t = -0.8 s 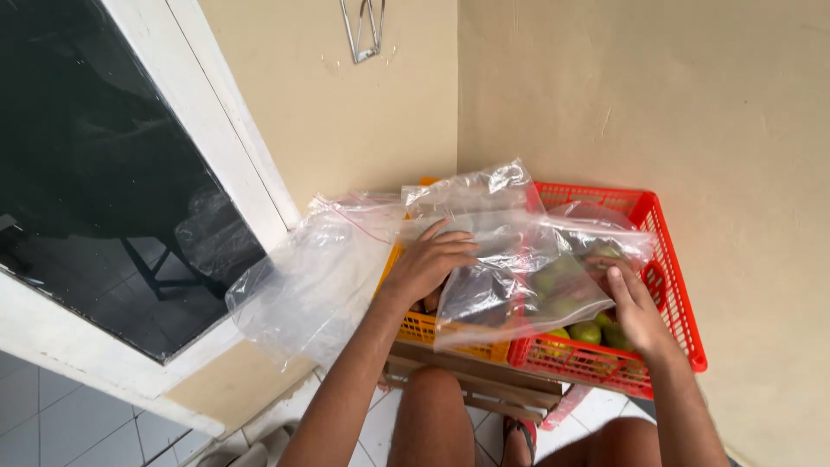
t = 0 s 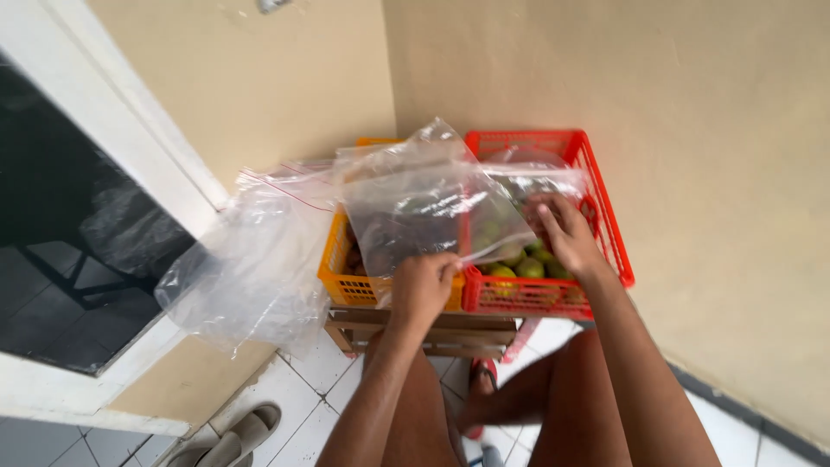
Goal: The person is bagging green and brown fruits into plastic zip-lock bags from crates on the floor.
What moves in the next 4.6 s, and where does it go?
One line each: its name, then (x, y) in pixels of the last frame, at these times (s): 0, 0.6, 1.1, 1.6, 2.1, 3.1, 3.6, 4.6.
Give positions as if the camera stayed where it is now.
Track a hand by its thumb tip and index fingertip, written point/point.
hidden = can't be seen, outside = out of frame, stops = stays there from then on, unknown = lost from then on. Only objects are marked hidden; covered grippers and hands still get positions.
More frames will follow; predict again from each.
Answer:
clear plastic zip-lock bag: (425, 208) (435, 198) (443, 206) (436, 205) (453, 217) (436, 234) (454, 236) (459, 243)
left hand: (459, 271)/(465, 266) (494, 230)/(476, 242) (514, 239)/(497, 243) (498, 239)/(478, 243) (418, 295)/(422, 287) (339, 277)/(343, 268) (378, 289)/(383, 281) (390, 277)/(403, 276)
right hand: (539, 205)/(527, 200) (544, 211)/(522, 199) (538, 228)/(529, 217) (526, 228)/(524, 223) (522, 253)/(506, 251) (525, 282)/(521, 258) (528, 278)/(527, 262) (523, 281)/(515, 285)

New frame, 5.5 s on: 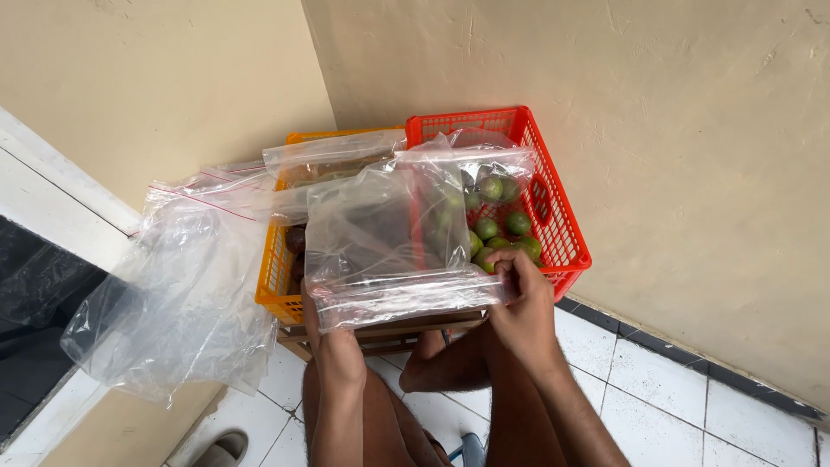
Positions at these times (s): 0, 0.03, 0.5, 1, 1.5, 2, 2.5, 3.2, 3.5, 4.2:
clear plastic zip-lock bag: (392, 244) (393, 244) (420, 240) (399, 244) (405, 243) (415, 250) (413, 247) (415, 240) (415, 212) (444, 185)
left hand: (318, 288)/(327, 254) (322, 286)/(331, 262) (352, 308)/(339, 289) (319, 300)/(315, 291) (320, 303)/(311, 292) (326, 303)/(314, 294) (326, 300)/(304, 301) (346, 303)/(328, 296) (347, 248)/(340, 211) (399, 230)/(388, 212)
right hand: (500, 285)/(488, 265) (499, 289)/(486, 263) (513, 250)/(504, 246) (506, 267)/(515, 271) (521, 266)/(521, 271) (537, 285)/(516, 257) (533, 293)/(504, 260) (523, 274)/(525, 258) (495, 220)/(504, 203) (508, 218)/(511, 194)

